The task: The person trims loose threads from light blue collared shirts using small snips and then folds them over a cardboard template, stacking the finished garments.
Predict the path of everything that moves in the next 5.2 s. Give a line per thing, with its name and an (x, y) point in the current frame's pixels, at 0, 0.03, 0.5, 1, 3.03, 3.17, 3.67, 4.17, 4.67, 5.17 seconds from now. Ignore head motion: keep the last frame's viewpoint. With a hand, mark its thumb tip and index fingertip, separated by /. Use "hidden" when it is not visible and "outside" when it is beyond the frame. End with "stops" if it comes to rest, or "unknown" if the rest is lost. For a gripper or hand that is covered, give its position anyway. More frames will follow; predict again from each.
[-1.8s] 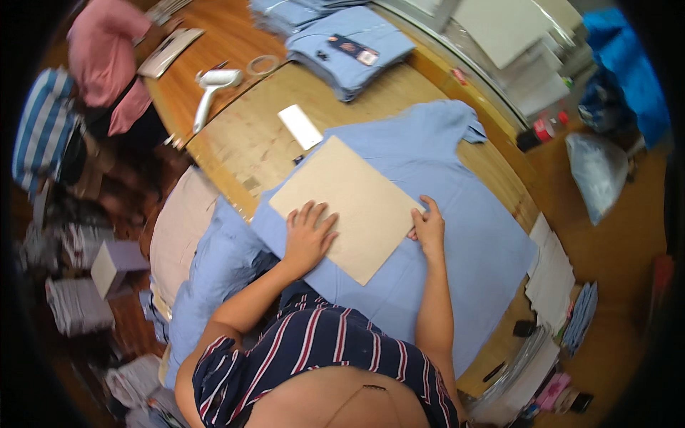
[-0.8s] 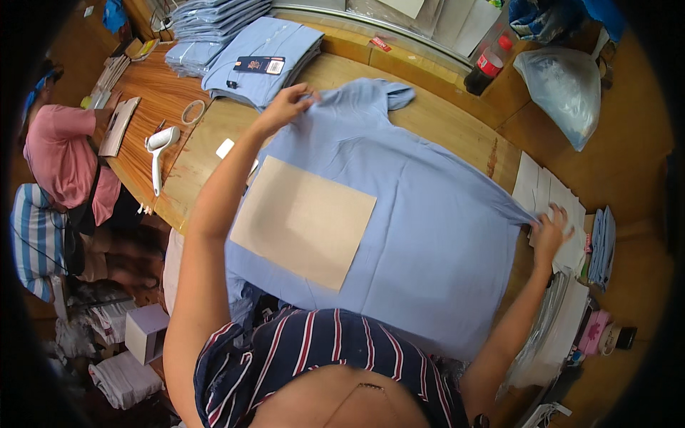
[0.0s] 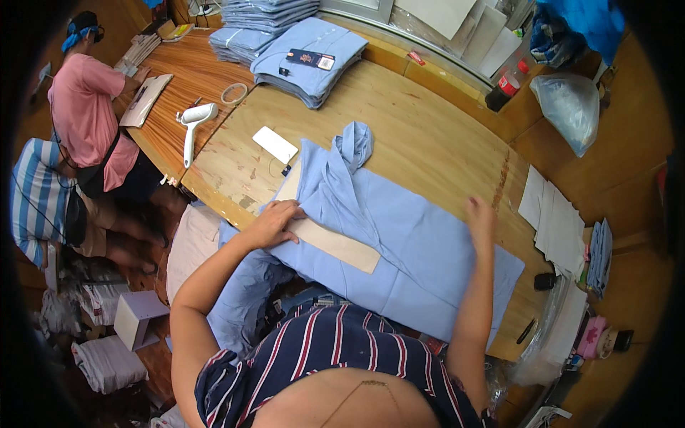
light blue shirt: (391, 246) (388, 244) (384, 240) (399, 253) (415, 302) (414, 287) (406, 267) (392, 255) (384, 241) (403, 256)
left hand: (294, 244)/(302, 211) (293, 245)/(301, 208) (297, 243)/(300, 186) (290, 227)/(311, 188) (245, 287)/(255, 255) (282, 207)/(289, 195) (392, 271)/(408, 253) (267, 228)/(267, 218) (292, 231)/(290, 201) (285, 229)/(286, 197)
right hand: (468, 204)/(469, 201) (449, 180)/(452, 180) (385, 119)/(383, 115) (301, 305)/(274, 300) (524, 356)/(525, 352) (530, 313)/(531, 311) (499, 281)/(513, 273) (334, 262)/(325, 243) (440, 144)/(460, 142) (499, 232)/(499, 215)

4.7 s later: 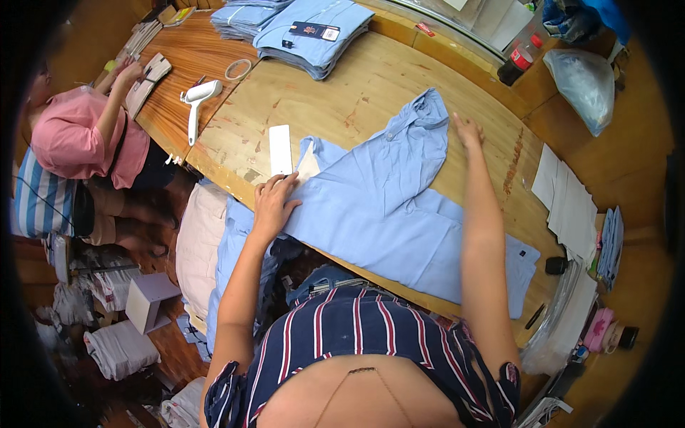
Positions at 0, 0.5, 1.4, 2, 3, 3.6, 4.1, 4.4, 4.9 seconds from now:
light blue shirt: (394, 214) (411, 228) (412, 233) (391, 212) (398, 220) (397, 220) (394, 215) stops
small black thread snips: (535, 316) (535, 316) (535, 316) (535, 316) (535, 316) (533, 288) (530, 297) (477, 235) (450, 214)
left hand: (299, 203)/(297, 172) (293, 201)/(293, 168) (336, 195)/(339, 168) (426, 246)/(439, 221) (445, 210)/(444, 206) (444, 198)/(441, 196) (443, 193)/(440, 194) (442, 192)/(438, 192) unknown
right hand: (453, 118)/(474, 117) (514, 210)/(514, 192) (502, 290)/(510, 285) (441, 208)/(443, 206) (517, 287)/(517, 288) (531, 290)/(534, 287) (525, 293)/(530, 293) (472, 234)/(485, 225) (443, 219)/(453, 215)

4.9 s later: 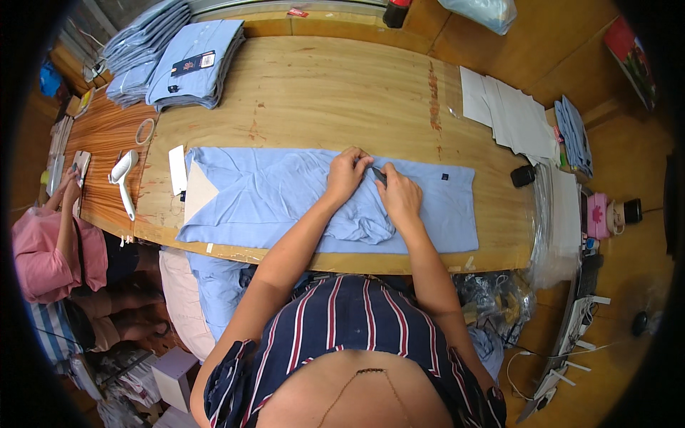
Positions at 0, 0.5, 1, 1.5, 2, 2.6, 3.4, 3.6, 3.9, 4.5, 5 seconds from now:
light blue shirt: (328, 200) (329, 202) (334, 201) (343, 201) (325, 201) (331, 195) (318, 195) (321, 206) (346, 214) (351, 198) (347, 184)
beige cardboard template: (199, 190) (199, 190) (199, 190) (199, 190) (199, 190) (199, 190) (199, 190) (245, 189) (295, 188) hidden hidden
small black thread snips: (379, 175) (405, 169) (526, 242) stops
right hand: (378, 182)/(387, 173) (403, 173)/(413, 167) (472, 227)/(480, 228) (464, 211)/(472, 198) (403, 238)/(396, 230) (435, 199)/(438, 198) (449, 189)/(425, 173) (462, 185)/(453, 182) (371, 134)/(364, 131) (364, 127)/(370, 127) (404, 213)/(414, 208)

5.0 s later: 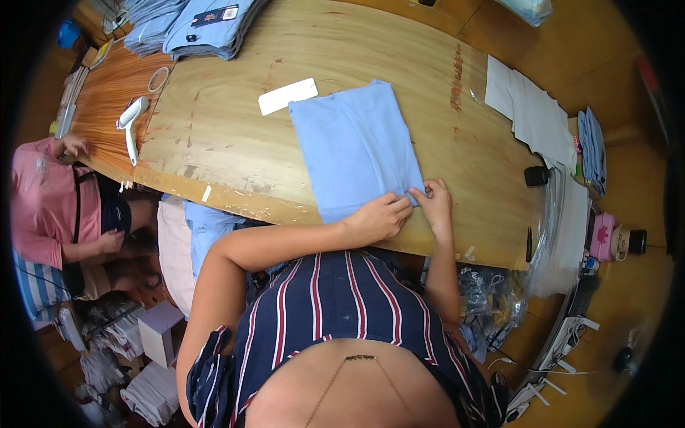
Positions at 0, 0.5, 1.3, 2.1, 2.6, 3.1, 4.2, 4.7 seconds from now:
small black thread snips: (529, 244) (528, 235) (439, 216) (408, 207) (408, 214) (404, 210) (506, 213) (506, 213)
left hand: (392, 225)/(398, 213) (370, 217)/(371, 203) (374, 204)/(372, 191) (378, 203)/(384, 200) (381, 195)/(386, 195) (382, 194)/(386, 193) (388, 225)/(393, 213) (372, 221)/(375, 212)
right hand: (410, 189)/(421, 186) (515, 229)/(529, 231) (422, 211)/(429, 200) (394, 202)/(397, 201) (396, 217)/(403, 208) (392, 214)/(397, 205) (399, 206)/(396, 193) (386, 208)/(387, 193)

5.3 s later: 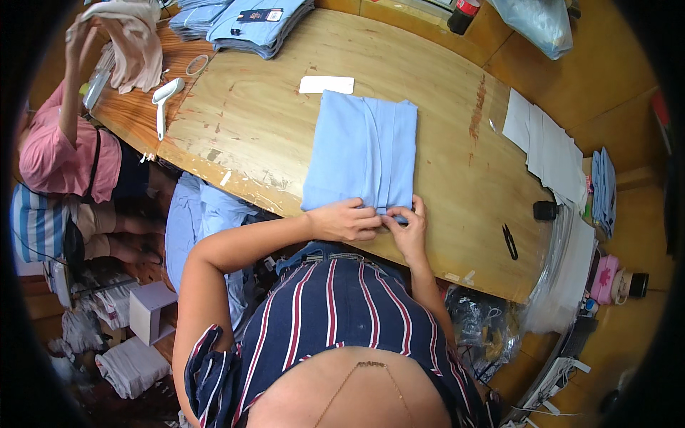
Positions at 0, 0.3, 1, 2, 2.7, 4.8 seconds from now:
small black thread snips: (511, 242) (511, 242) (511, 242) (492, 202) (372, 157) (483, 191)
left hand: (360, 234)/(367, 230) (333, 236)/(339, 227) (347, 176)/(348, 145) (353, 141)/(351, 141) (350, 139)/(349, 141) (341, 99)/(332, 87)
right hand: (383, 219)/(389, 214) (380, 233)/(388, 229) (367, 194)/(381, 160) (487, 204)/(497, 200) (372, 166)/(377, 151) (406, 114)/(416, 101)

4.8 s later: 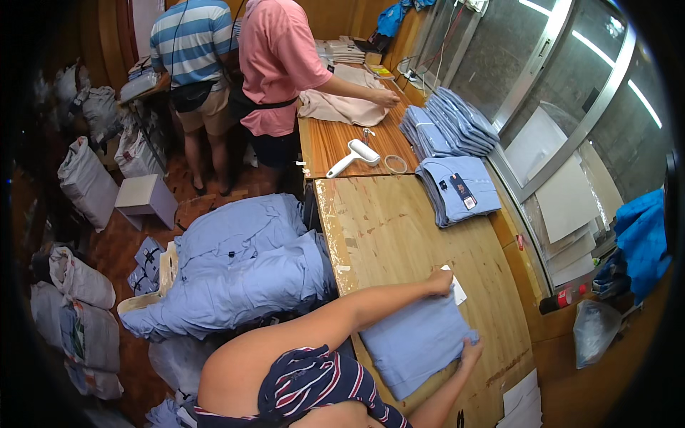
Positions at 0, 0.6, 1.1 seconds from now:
light blue shirt: (417, 340) (431, 334) (418, 346)
left hand: (445, 296)/(448, 283) (373, 332)/(380, 331) (426, 317)/(442, 320)
right hand: (463, 338)/(476, 335) (415, 390)/(419, 383) (417, 370)/(418, 357)

